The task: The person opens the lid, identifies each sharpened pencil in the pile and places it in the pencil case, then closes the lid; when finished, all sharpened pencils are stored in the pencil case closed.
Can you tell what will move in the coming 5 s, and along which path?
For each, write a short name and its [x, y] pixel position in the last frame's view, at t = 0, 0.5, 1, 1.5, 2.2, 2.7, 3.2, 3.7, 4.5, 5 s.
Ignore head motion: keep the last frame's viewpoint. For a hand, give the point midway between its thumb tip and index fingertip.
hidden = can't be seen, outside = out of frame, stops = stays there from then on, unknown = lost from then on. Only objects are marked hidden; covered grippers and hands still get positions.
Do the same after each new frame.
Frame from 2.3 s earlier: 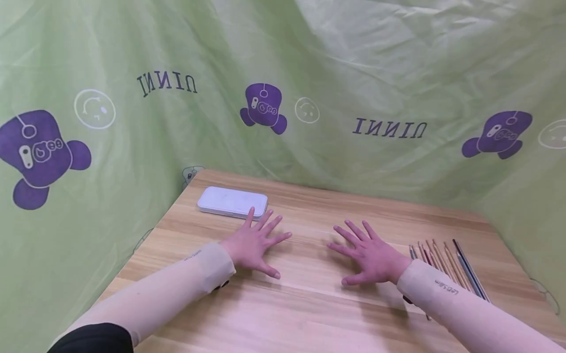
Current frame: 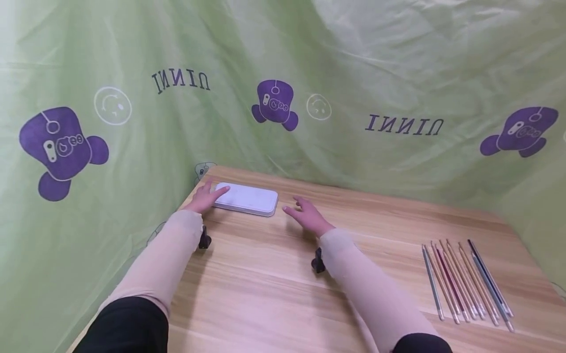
pale lavender pencil case: [245, 199] [249, 200] [272, 215] [301, 231] [318, 240] [316, 240] [318, 242] [323, 244] [330, 243] [332, 247]
left hand: [217, 182] [218, 189] [239, 206] [268, 223] [287, 239] [288, 235] [290, 238] [294, 239] stops
right hand: [289, 202] [277, 208] [304, 219] [337, 235] [356, 244] [344, 244] [325, 250] [326, 252] [333, 249] [336, 239]

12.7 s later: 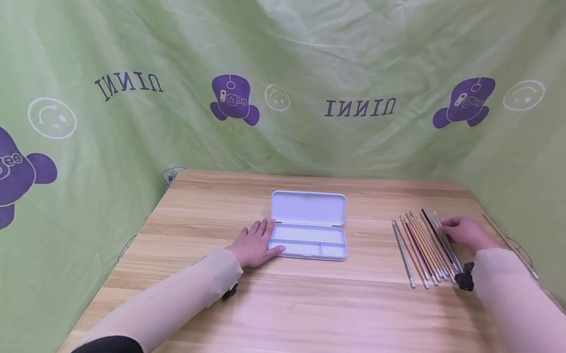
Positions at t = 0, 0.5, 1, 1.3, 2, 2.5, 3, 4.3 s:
teal pencil: hidden [428, 223] [385, 215] [359, 217] [323, 222] [307, 230] [304, 239] [310, 237]

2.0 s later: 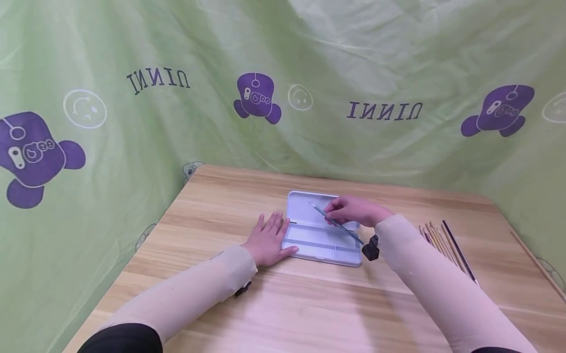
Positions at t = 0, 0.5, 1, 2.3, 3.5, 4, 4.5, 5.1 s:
teal pencil: [340, 226] [322, 233] [318, 242] [327, 237] stops
yellow wooden pencil: hidden hidden hidden hidden [451, 255] [450, 253] [448, 251] [411, 223]
right hand: [327, 219] [309, 230] [311, 235] [432, 217] unknown

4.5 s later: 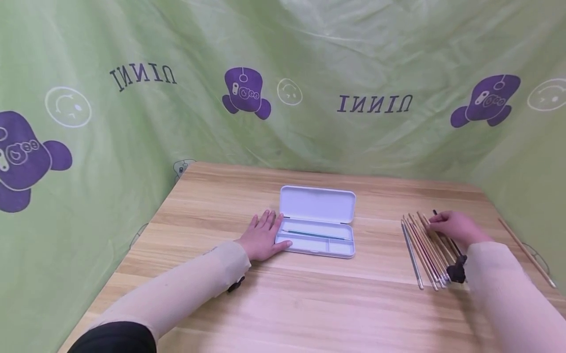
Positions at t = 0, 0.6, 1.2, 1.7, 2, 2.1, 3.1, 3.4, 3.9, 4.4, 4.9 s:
yellow wooden pencil: [439, 244] [401, 217] [364, 209] [338, 208] [328, 212] [324, 212] [314, 228] [311, 231] [315, 235] stops
right hand: [432, 226] [390, 199] [354, 190] [327, 193] [313, 197] [308, 199] [298, 226] [299, 226] [314, 219] [360, 218] [399, 214]

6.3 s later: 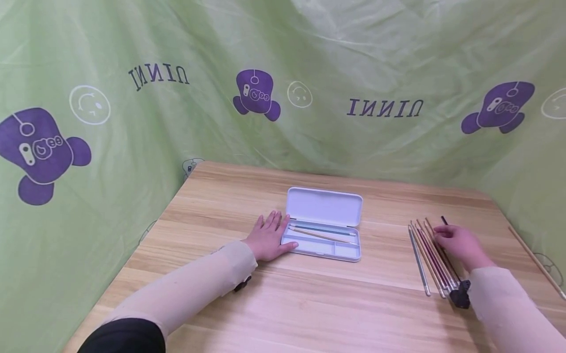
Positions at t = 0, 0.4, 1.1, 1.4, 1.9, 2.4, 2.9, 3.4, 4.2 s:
yellow wooden pencil: [442, 253] [442, 253] [438, 255] [439, 256] [439, 255] [440, 237] [391, 216] [353, 210] [324, 222]
right hand: [439, 235] [438, 238] [438, 241] [438, 245] [435, 246] [426, 224] [386, 205] [347, 203] [315, 222]

